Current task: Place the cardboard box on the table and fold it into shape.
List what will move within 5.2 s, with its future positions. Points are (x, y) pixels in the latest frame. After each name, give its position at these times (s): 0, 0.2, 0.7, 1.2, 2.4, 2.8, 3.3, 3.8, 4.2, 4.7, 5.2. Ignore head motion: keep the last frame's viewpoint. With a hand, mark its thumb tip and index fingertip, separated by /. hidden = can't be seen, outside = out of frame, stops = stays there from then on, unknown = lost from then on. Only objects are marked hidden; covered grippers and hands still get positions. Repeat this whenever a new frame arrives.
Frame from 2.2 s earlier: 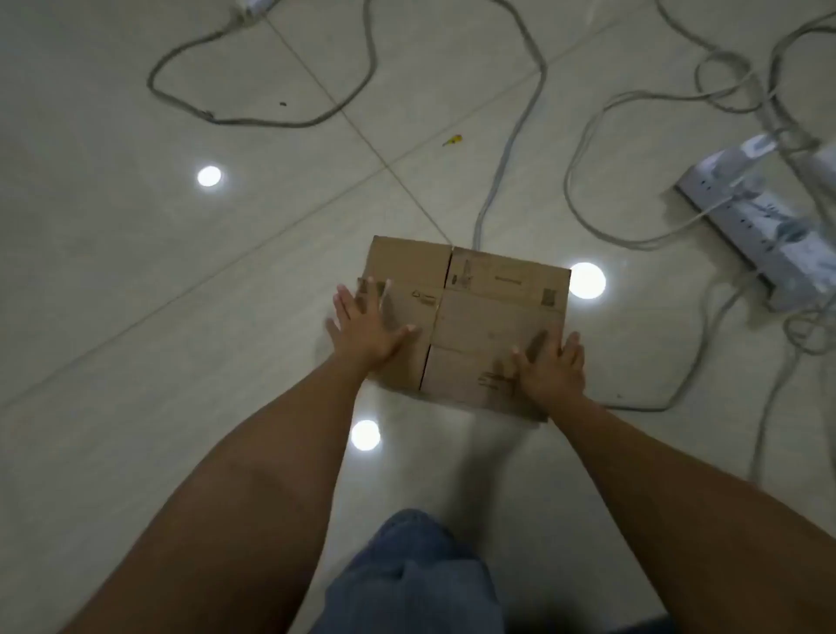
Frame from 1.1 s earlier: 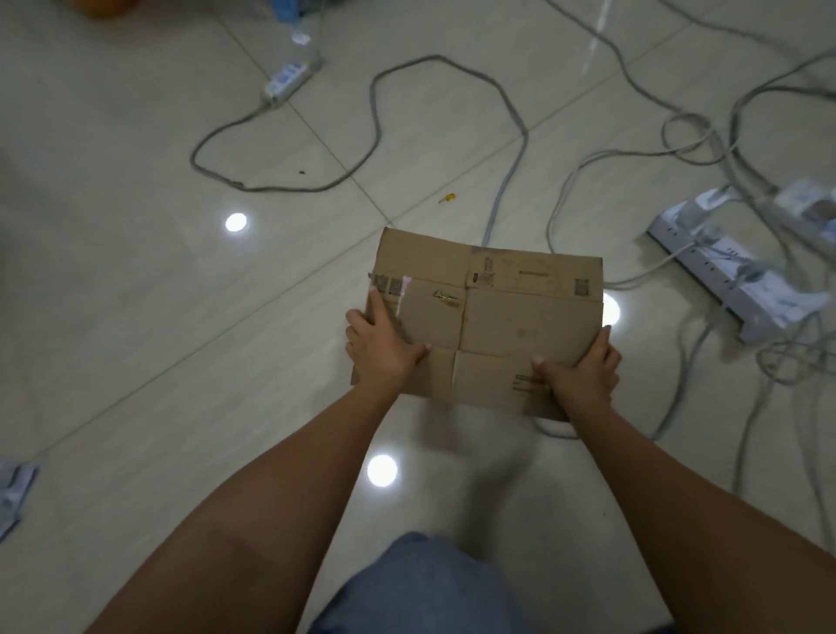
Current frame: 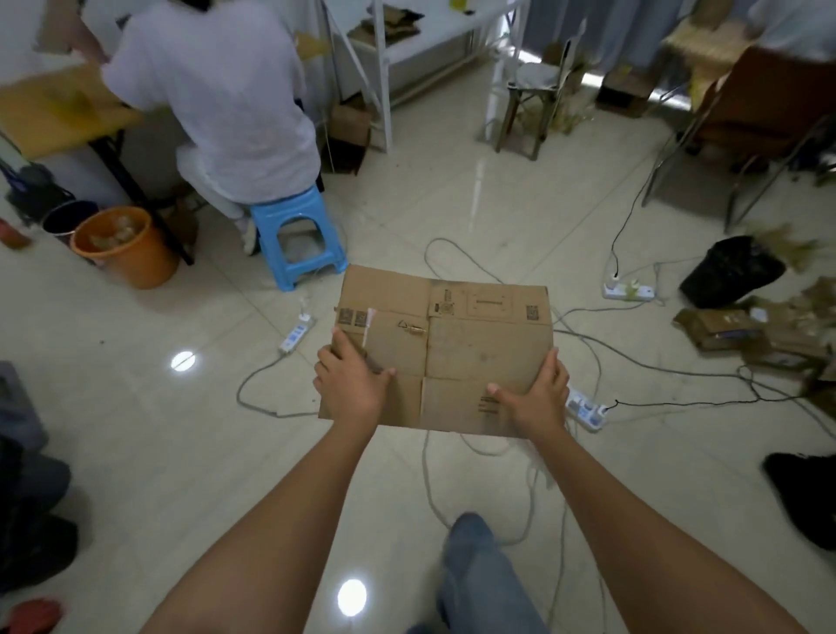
brown cardboard box: (441, 353) (466, 293) (491, 153) (498, 72) outside outside outside outside outside (468, 0) (453, 9)
left hand: (393, 364)/(331, 325) (424, 298)/(373, 260) (456, 155)/(419, 125) (471, 69)/(447, 48) outside outside outside outside (447, 4)/outside (462, 9)/(451, 2) (448, 18)/(438, 13)
right hand: (487, 383)/(556, 344) (506, 319)/(568, 291) (520, 173)/(568, 152) (519, 87)/(559, 76) outside outside outside outside outside (480, 3)/outside (465, 10)/outside

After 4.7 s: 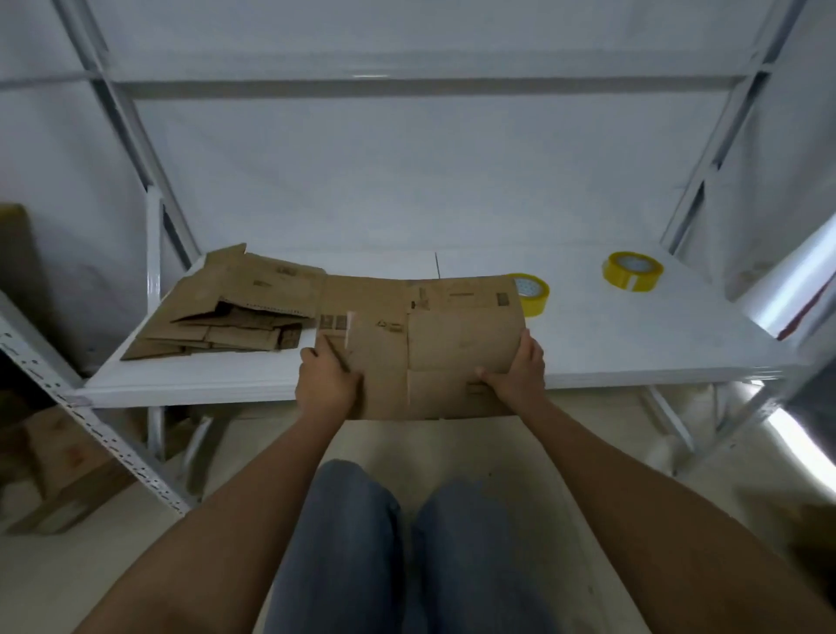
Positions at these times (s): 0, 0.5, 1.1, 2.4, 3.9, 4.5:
brown cardboard box: (421, 346) (399, 334) (398, 341) (414, 339) (405, 277) (383, 304)
left hand: (361, 371)/(323, 337) (354, 357)/(330, 331) (359, 355)/(342, 334) (390, 385)/(393, 371) (353, 295)/(329, 276) (340, 312)/(320, 277)
right hand: (474, 368)/(528, 329) (447, 351)/(489, 316) (436, 344)/(460, 324) (425, 394)/(452, 375) (427, 297)/(463, 267) (375, 326)/(386, 301)

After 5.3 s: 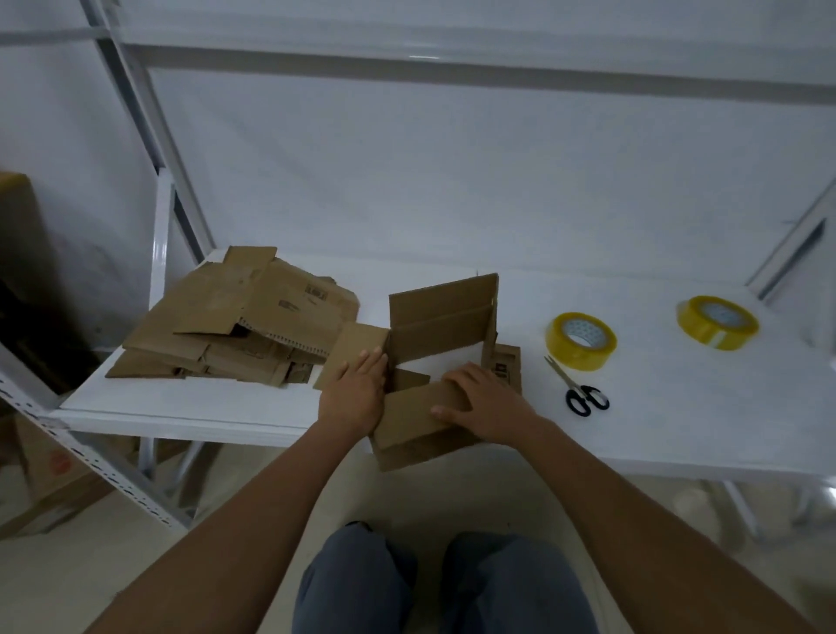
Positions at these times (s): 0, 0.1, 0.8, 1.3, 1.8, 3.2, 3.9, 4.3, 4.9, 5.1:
brown cardboard box: (428, 373) (433, 378) (456, 382) (458, 391) (459, 392) (466, 392) stops
left hand: (380, 373)/(384, 345) (390, 375)/(388, 349) (420, 375)/(406, 345) (435, 374)/(414, 341) (404, 357)/(368, 320) (455, 386)/(451, 359) (458, 370)/(453, 325) (459, 379)/(451, 344) (461, 376)/(454, 334) (463, 365)/(462, 334)
right hand: (433, 408)/(443, 378) (444, 413)/(452, 385) (505, 339)/(542, 304) (477, 385)/(486, 353) (492, 388)/(489, 365) (461, 456)/(475, 393) (483, 378)/(514, 327) (484, 372)/(522, 308) (500, 369)/(494, 345) (502, 357)/(499, 335)

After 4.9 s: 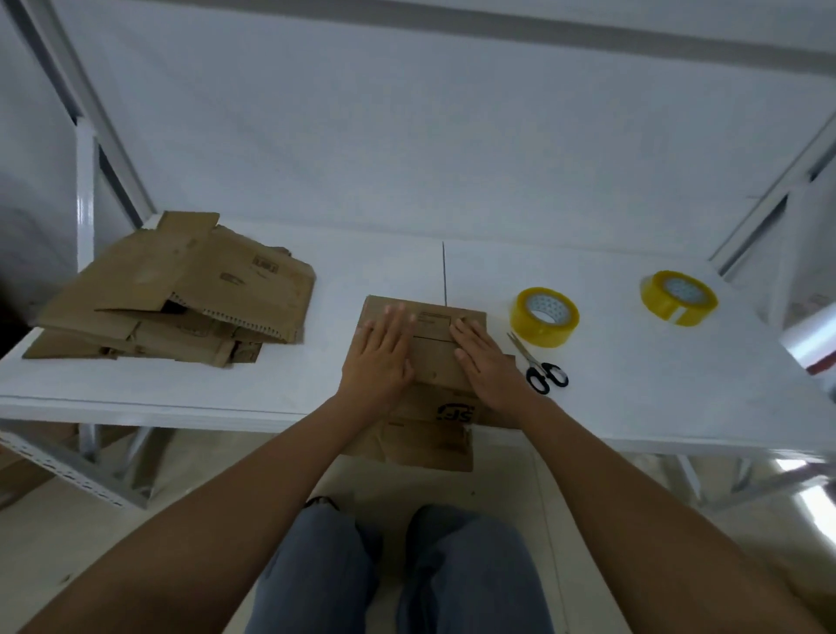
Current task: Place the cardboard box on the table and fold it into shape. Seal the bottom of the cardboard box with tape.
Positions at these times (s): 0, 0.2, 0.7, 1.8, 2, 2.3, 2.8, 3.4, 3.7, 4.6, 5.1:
brown cardboard box: (423, 373) (424, 368) (424, 357) (429, 353) (422, 362) stops
yellow tape roll: (545, 316) (545, 316) (546, 310) (556, 360) (524, 408) (493, 464) (478, 473) (495, 325) (463, 287) (441, 304) (441, 305)
left hand: (412, 357)/(408, 311) (417, 344)/(417, 311) (443, 326)/(447, 295) (453, 319)/(454, 302) (456, 300)/(484, 329) (464, 373)/(464, 407) (409, 388)/(416, 391) (320, 279)/(325, 284) (320, 283)/(322, 287) (351, 333)/(346, 342) (354, 312)/(359, 307)
right hand: (457, 348)/(452, 323) (459, 335)/(457, 312) (521, 328)/(531, 303) (536, 357)/(568, 322) (504, 407)/(531, 356) (473, 471)/(495, 403) (460, 480)/(480, 395) (463, 327)/(474, 282) (437, 282)/(438, 250) (407, 293)/(412, 274) (408, 296)/(412, 276)

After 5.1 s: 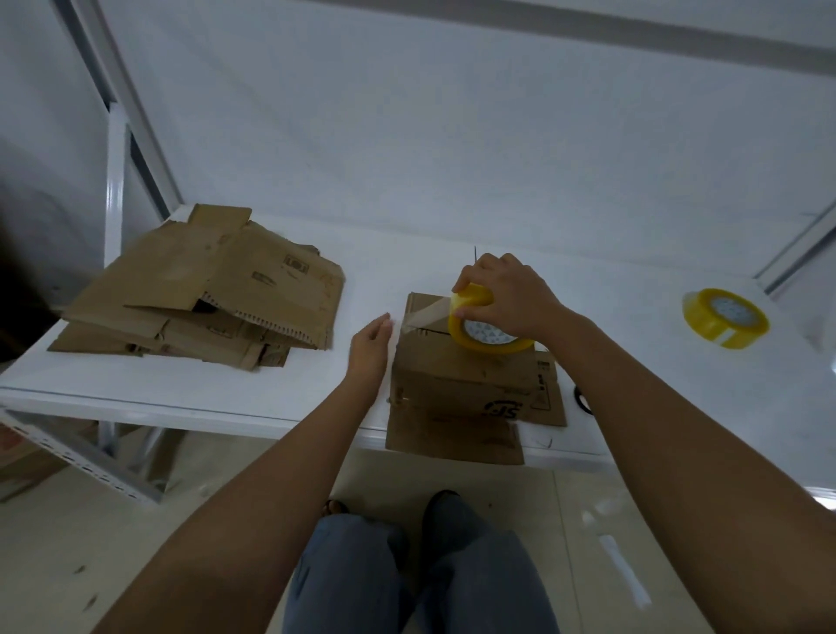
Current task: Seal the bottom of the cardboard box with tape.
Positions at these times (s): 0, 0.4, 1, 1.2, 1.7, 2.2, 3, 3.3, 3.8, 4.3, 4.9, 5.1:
brown cardboard box: (461, 376) (461, 379) (465, 381) (465, 382) (464, 381) (468, 381) (474, 376) (447, 365) (436, 357) (450, 337) (456, 327) (460, 325)
yellow tape roll: (490, 322) (492, 324) (499, 322) (524, 326) (514, 326) (564, 342) (580, 396) (549, 398) (526, 409) (497, 403) (487, 403) (489, 415)
left hand: (391, 321)/(395, 315) (420, 343)/(409, 310) (430, 347)/(424, 315) (429, 345)/(428, 314) (462, 355)/(448, 318) (463, 356)/(451, 316) (480, 354)/(473, 318) (493, 359)/(480, 321) (483, 371)/(469, 320) (466, 350)/(477, 322) (469, 333)/(476, 312) (470, 330)/(480, 309)
right hand: (454, 309)/(457, 287) (457, 309)/(458, 287) (488, 311)/(471, 276) (501, 317)/(480, 286) (498, 315)/(488, 286) (537, 329)/(513, 301) (546, 381)/(524, 343) (518, 378)/(498, 341) (507, 383)/(512, 345) (501, 371)/(497, 354) (486, 352)/(487, 349) (486, 358)/(493, 358)

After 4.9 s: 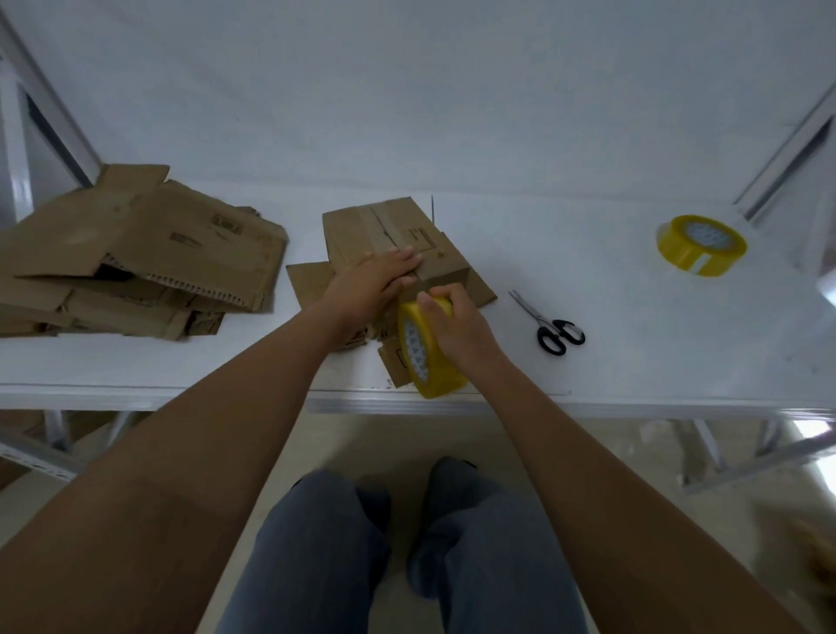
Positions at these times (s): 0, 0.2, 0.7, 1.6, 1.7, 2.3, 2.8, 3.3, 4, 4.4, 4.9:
brown cardboard box: (392, 268) (397, 265) (403, 252) (407, 251) (406, 252) (400, 246) stops
yellow tape roll: (431, 348) (434, 361) (424, 339) (425, 339) (426, 339) (425, 339) (428, 341) (406, 343) (388, 352) (379, 355) (384, 360)
black-handled scissors: (550, 327) (550, 327) (550, 327) (528, 345) (520, 350) (481, 296) (463, 282) (450, 285) (434, 292) (426, 299) (482, 345)
left hand: (408, 275)/(418, 252) (410, 271)/(422, 249) (416, 259)/(418, 232) (430, 273)/(421, 244) (422, 274)/(414, 248) (412, 287)/(383, 264) (411, 296)/(408, 297) (398, 295)/(400, 301) (385, 298)/(389, 304) (378, 294)/(376, 303) (379, 308)/(390, 301)
right hand: (422, 290)/(429, 289) (423, 296)/(437, 300) (426, 284)/(439, 279) (528, 353)/(542, 343) (522, 358)/(533, 359) (469, 309)/(479, 311) (457, 298)/(462, 300) (446, 299)/(452, 304) (435, 309)/(438, 312) (417, 314)/(432, 318) (478, 354)/(478, 336)

